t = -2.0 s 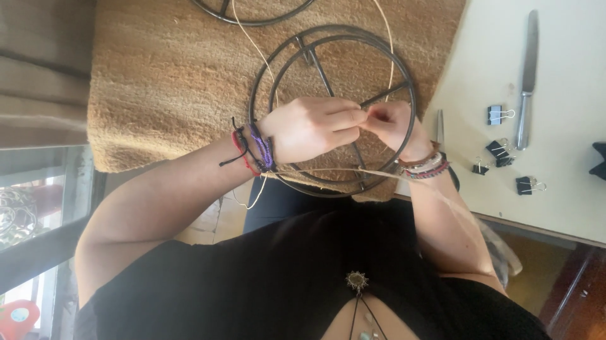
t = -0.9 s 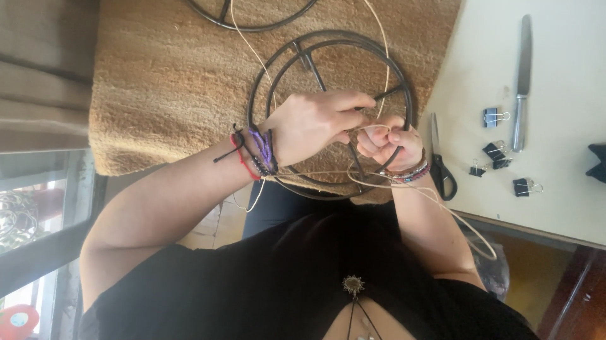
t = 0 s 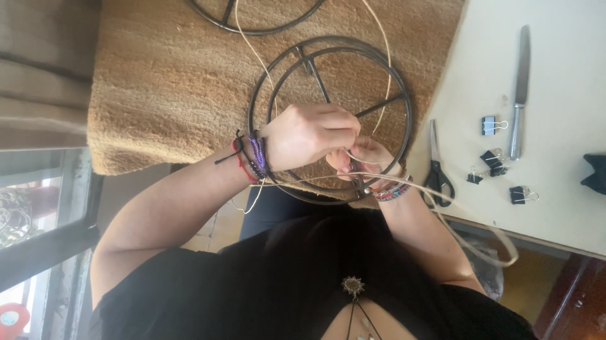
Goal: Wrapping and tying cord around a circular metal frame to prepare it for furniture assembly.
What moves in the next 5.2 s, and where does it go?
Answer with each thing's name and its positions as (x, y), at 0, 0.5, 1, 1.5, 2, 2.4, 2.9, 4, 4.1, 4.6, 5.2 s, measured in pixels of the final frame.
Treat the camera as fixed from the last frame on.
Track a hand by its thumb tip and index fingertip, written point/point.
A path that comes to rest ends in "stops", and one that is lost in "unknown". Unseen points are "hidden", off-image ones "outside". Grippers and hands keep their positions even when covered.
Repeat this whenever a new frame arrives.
beige wrapping cord: (383, 177) (364, 195) (358, 205) (356, 209) (354, 205) (360, 182) (355, 182) (343, 167) stops
left hand: (359, 146)/(348, 145) (356, 143)/(344, 144) (346, 144)/(334, 145) (344, 154)/(341, 153) (337, 192)/(325, 190) (315, 161)/(323, 182) (327, 189)/(342, 185) (334, 165)/(322, 162) (335, 162)/(323, 159) (335, 172)/(324, 169) (331, 174)/(323, 170)
right hand: (350, 143)/(341, 165) (343, 147)/(344, 154) (344, 152)/(339, 160) (339, 148)/(336, 161) (344, 145)/(339, 160) (340, 145)/(343, 151) (340, 145)/(342, 152) (335, 144)/(332, 150) (335, 145)/(330, 147) (337, 149)/(331, 153) (341, 151)/(330, 151)

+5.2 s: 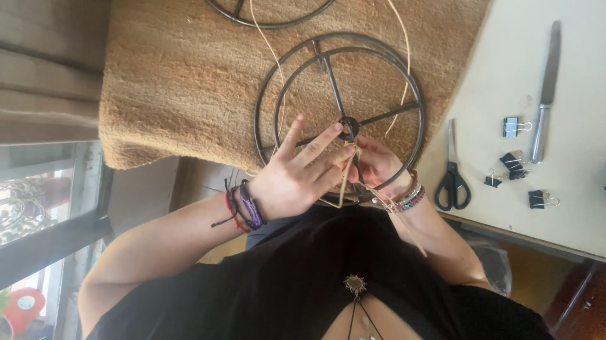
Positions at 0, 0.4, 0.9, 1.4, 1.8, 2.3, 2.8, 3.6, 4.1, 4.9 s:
beige wrapping cord: (353, 170) (360, 175) (369, 175) (367, 174) (366, 176) (375, 186) (366, 188) (364, 187) stops
left hand: (344, 176)/(336, 170) (349, 178)/(340, 171) (354, 171)/(342, 167) (357, 177)/(344, 172) (353, 174)/(345, 169) (366, 135)/(364, 150) (345, 151)/(346, 168) (312, 173)/(347, 149) (318, 176)/(344, 149) (357, 138)/(351, 144)
right hand: (352, 149)/(341, 149) (355, 146)/(347, 147) (347, 147)/(338, 147) (348, 150)/(339, 153) (355, 153)/(346, 155) (350, 155)/(353, 158) (352, 152)/(345, 158) (352, 155)/(338, 140) (336, 157)/(323, 155) (393, 134)/(379, 138)

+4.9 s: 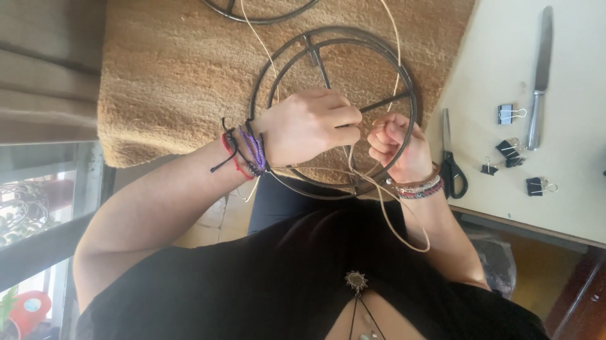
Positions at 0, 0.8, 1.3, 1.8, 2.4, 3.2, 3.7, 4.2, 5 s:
left hand: (351, 127)/(346, 134) (348, 138)/(346, 138) (346, 134)/(349, 139) (342, 141)/(347, 142) (349, 140)/(345, 138) (351, 137)/(345, 138) (354, 142)/(349, 137) (353, 139)/(349, 135) (347, 134)/(349, 143)
right hand: (388, 124)/(374, 129) (386, 133)/(377, 127) (382, 150)/(383, 141) (404, 148)/(399, 158) (401, 160)/(386, 159) (358, 141)/(364, 138) (379, 160)/(368, 161) (388, 166)/(373, 163) (348, 212)/(346, 200)

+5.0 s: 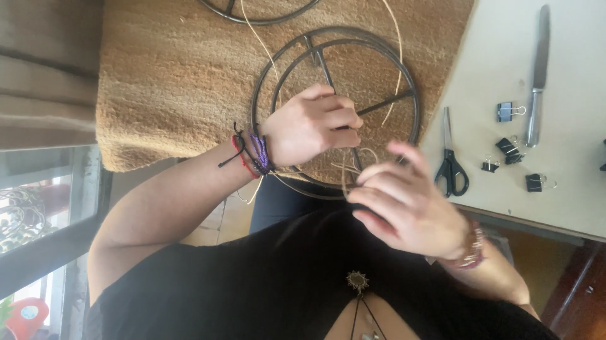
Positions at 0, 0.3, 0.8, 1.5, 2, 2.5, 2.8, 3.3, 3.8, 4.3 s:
beige wrapping cord: (354, 169) (357, 174) (358, 180) (368, 181) (367, 176) (369, 177) (368, 180) (372, 184) (366, 185) (361, 182)
left hand: (351, 132)/(353, 141) (346, 129)/(353, 142) (347, 147)/(351, 143) (359, 144)/(348, 133) (334, 132)/(337, 100) (359, 133)/(352, 132) (364, 146)/(360, 137) (365, 184)/(333, 173) (355, 181)/(322, 177) (336, 176)/(335, 167)
right hand: (355, 210)/(353, 197) (375, 204)/(348, 194) (346, 237)/(340, 209) (345, 136)/(333, 141) (349, 135)/(348, 139) (389, 127)/(384, 135) (395, 133)/(382, 141) (371, 147)/(361, 148) (379, 149)/(372, 148) (360, 145)/(347, 137)

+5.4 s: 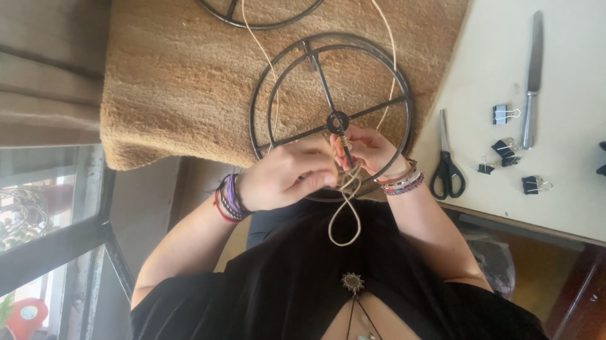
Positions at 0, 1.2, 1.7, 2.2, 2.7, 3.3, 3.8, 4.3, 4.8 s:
left hand: (335, 172)/(342, 175) (363, 161)/(350, 165) (360, 163)/(351, 169) (351, 168)/(339, 165) (324, 178)/(332, 172) (323, 169)/(331, 162) (338, 192)/(351, 168) (338, 200)/(343, 185) (373, 158)/(354, 160)
right hand: (339, 142)/(336, 151) (381, 162)/(369, 165) (381, 148)/(349, 145) (389, 144)/(342, 165) (392, 161)/(347, 168) (338, 156)/(330, 150) (362, 136)/(352, 144) (392, 156)/(370, 151) (375, 157)/(366, 159)

